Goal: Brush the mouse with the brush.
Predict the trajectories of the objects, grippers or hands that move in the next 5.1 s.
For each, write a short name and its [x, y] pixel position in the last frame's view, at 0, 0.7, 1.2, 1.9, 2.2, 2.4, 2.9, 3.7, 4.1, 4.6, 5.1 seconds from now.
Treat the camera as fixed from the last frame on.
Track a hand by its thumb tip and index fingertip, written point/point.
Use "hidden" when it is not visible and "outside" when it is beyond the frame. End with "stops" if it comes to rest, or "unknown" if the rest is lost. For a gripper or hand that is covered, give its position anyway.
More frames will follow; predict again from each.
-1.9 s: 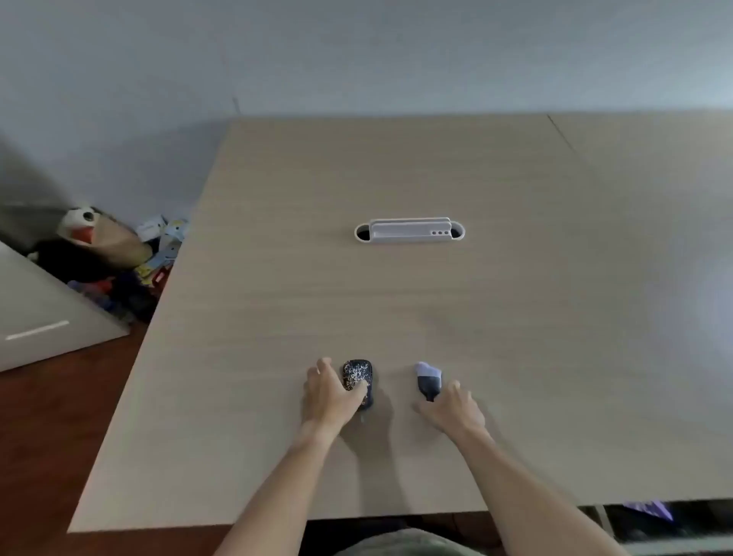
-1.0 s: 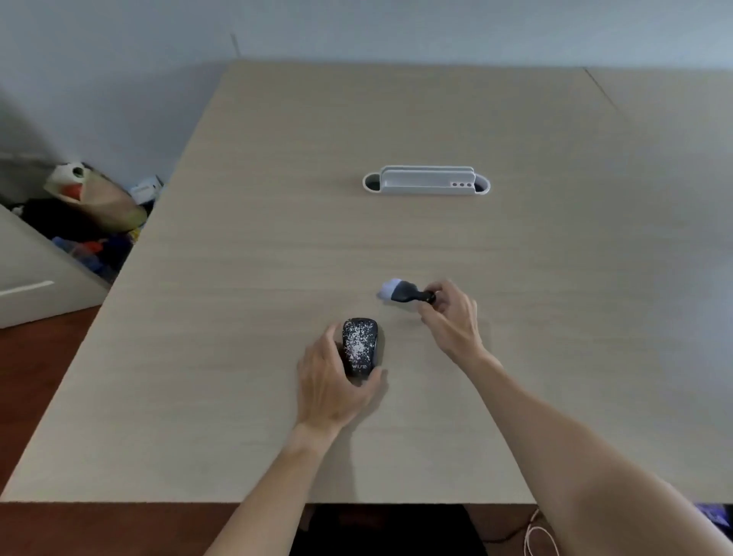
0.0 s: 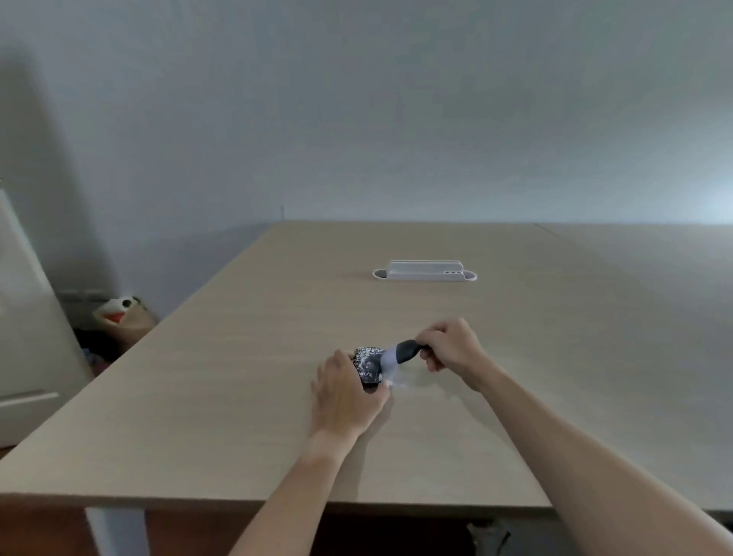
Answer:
black brush with pale bristles: [404, 352] [402, 346] [399, 341] [409, 351] [405, 360] [402, 342] [387, 340] [411, 343] [410, 353] stops
left hand: [384, 378]/[352, 363] [379, 380]/[350, 365] [380, 378]/[352, 367] [375, 380]/[352, 367] [374, 381]/[351, 370] [374, 380]/[351, 368] [364, 384]/[356, 367] [359, 381]/[362, 350] [359, 383]/[362, 347] [358, 384]/[366, 350] [366, 368]/[364, 352]
right hand: [423, 343]/[421, 351] [420, 332]/[420, 345] [418, 329]/[420, 340] [428, 335]/[428, 346] [424, 348]/[422, 359] [424, 329]/[423, 337] [407, 328]/[410, 338] [430, 329]/[432, 337] [427, 337]/[432, 343] [428, 331]/[432, 337] [427, 335]/[432, 343]

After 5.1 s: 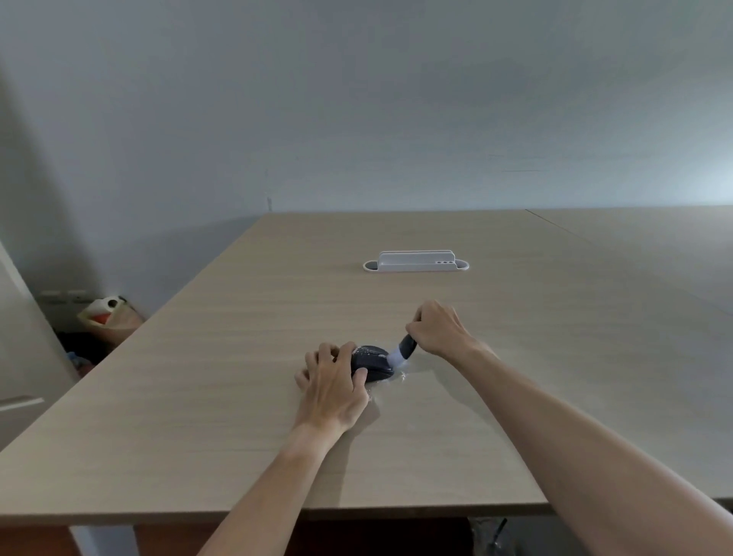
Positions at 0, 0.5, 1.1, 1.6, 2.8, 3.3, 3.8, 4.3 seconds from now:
black brush with pale bristles: [407, 347] [404, 343] [391, 334] [385, 345] [389, 342] [388, 339] [390, 337] [392, 327]
left hand: [358, 364]/[356, 348] [352, 365]/[355, 346] [336, 371]/[359, 340] [389, 366]/[362, 352] [387, 375]/[348, 326] [387, 377]/[344, 323] [382, 376]/[341, 325] [373, 376]/[345, 328]
right hand: [420, 328]/[426, 336] [418, 325]/[419, 340] [410, 319]/[415, 332] [403, 332]/[402, 341] [403, 322]/[403, 332] [403, 321]/[407, 332] [406, 314]/[411, 321] [408, 311]/[404, 322]

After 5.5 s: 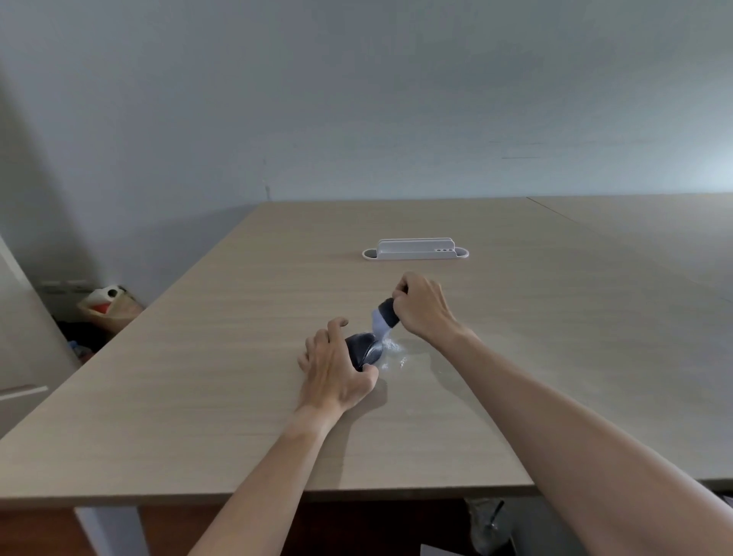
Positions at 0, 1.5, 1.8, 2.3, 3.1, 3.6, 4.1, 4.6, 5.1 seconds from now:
black brush with pale bristles: [388, 313] [381, 320] [391, 323] [369, 326] [387, 323] [389, 325] [394, 326] [397, 328] [370, 313]
left hand: [367, 364]/[346, 322] [356, 371]/[347, 320] [356, 370]/[343, 315] [359, 368]/[340, 313] [357, 372]/[354, 327] [355, 370]/[356, 325] [350, 369]/[357, 330] [381, 354]/[344, 320] [390, 358]/[344, 311]
right hand: [405, 294]/[398, 300] [400, 306]/[404, 320] [407, 306]/[400, 310] [379, 315]/[380, 315] [399, 305]/[396, 311] [398, 312]/[403, 324] [402, 313]/[402, 326] [410, 312]/[407, 324] [380, 299]/[381, 312]

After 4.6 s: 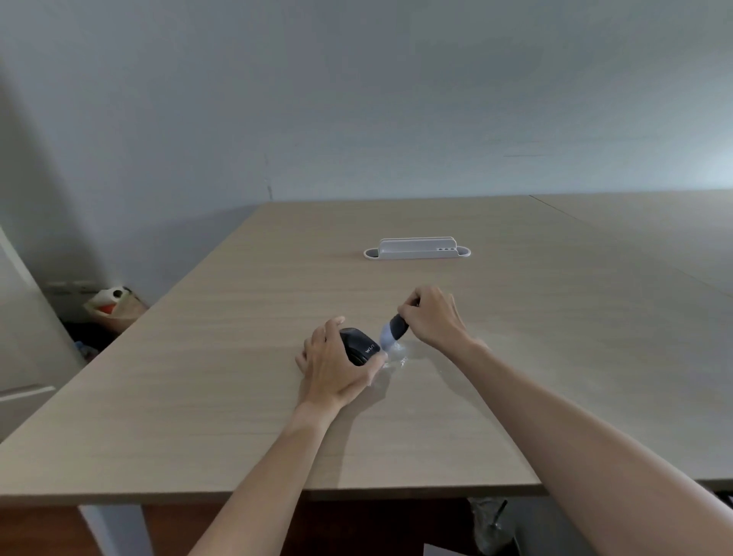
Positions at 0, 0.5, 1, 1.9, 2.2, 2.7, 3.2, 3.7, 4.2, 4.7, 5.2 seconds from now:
black brush with pale bristles: [397, 327] [370, 312] [365, 322] [388, 331] [386, 341] [386, 324] [386, 313] [377, 326] [386, 319] [378, 309] [367, 318]
left hand: [381, 353]/[345, 319] [390, 357]/[344, 311] [380, 363]/[347, 311] [371, 368]/[358, 318] [374, 367]/[358, 318] [371, 366]/[357, 317] [381, 361]/[347, 312] [365, 367]/[350, 315] [362, 369]/[348, 317] [362, 368]/[342, 308] [367, 366]/[337, 307]
right hand: [410, 311]/[408, 323] [380, 298]/[381, 311] [378, 309]/[380, 323] [408, 321]/[396, 326] [406, 326]/[394, 331] [401, 315]/[394, 315] [401, 301]/[393, 303] [394, 313]/[385, 316] [405, 313]/[397, 314] [390, 301]/[385, 304] [382, 306]/[373, 312]

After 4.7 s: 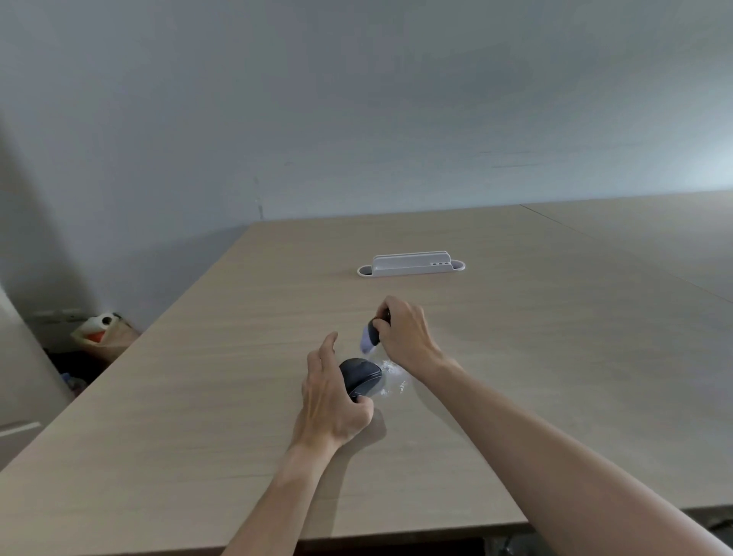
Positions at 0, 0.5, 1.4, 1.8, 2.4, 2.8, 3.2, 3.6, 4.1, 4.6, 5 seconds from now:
black brush with pale bristles: [373, 332] [362, 343] [375, 351] [376, 345] [367, 363] [374, 346] [366, 343] [373, 339] [383, 332] [368, 331] [378, 326]
left hand: [360, 397]/[336, 333] [364, 395]/[331, 332] [370, 385]/[356, 359] [375, 385]/[354, 358] [381, 389]/[356, 362] [379, 386]/[352, 361] [379, 381]/[354, 367] [363, 390]/[341, 348] [362, 391]/[336, 341] stops
right hand: [385, 324]/[381, 328] [378, 331]/[369, 338] [392, 338]/[383, 342] [392, 330]/[386, 334] [381, 341]/[374, 348] [389, 330]/[381, 334] [381, 329]/[375, 332] [388, 327]/[382, 329] [391, 326]/[388, 328] [351, 312]/[388, 324] [373, 299]/[394, 321]

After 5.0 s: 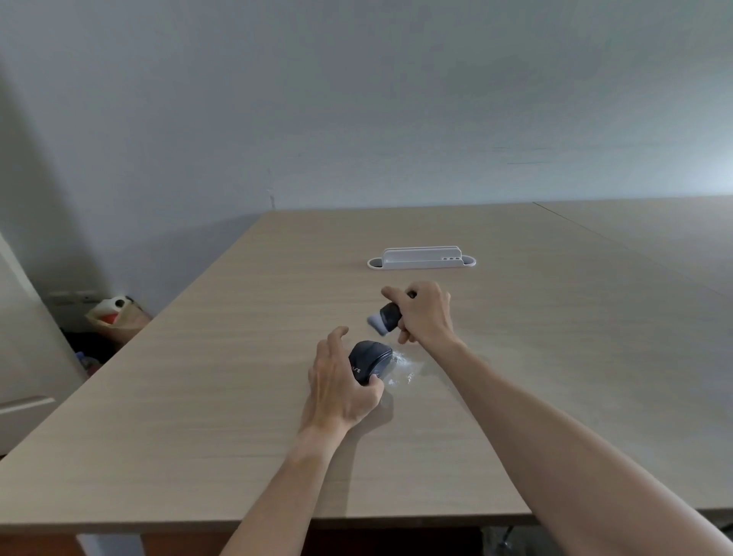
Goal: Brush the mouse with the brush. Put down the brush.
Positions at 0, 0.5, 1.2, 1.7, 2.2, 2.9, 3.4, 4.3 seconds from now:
black brush with pale bristles: [388, 316] [361, 335] [392, 317] [399, 324] [368, 328] [417, 312] [419, 338] [451, 361]
left hand: [375, 377]/[347, 329] [380, 376]/[346, 327] [381, 374]/[344, 324] [377, 376]/[347, 330] [363, 379]/[346, 331] [384, 377]/[368, 341] [378, 383]/[375, 348] [391, 380]/[377, 348]
right hand: [384, 290]/[405, 313] [367, 313]/[376, 327] [405, 297]/[411, 318] [408, 306]/[413, 322] [372, 313]/[385, 327] [427, 302]/[427, 312] [435, 327]/[428, 337] [451, 378]/[452, 387]

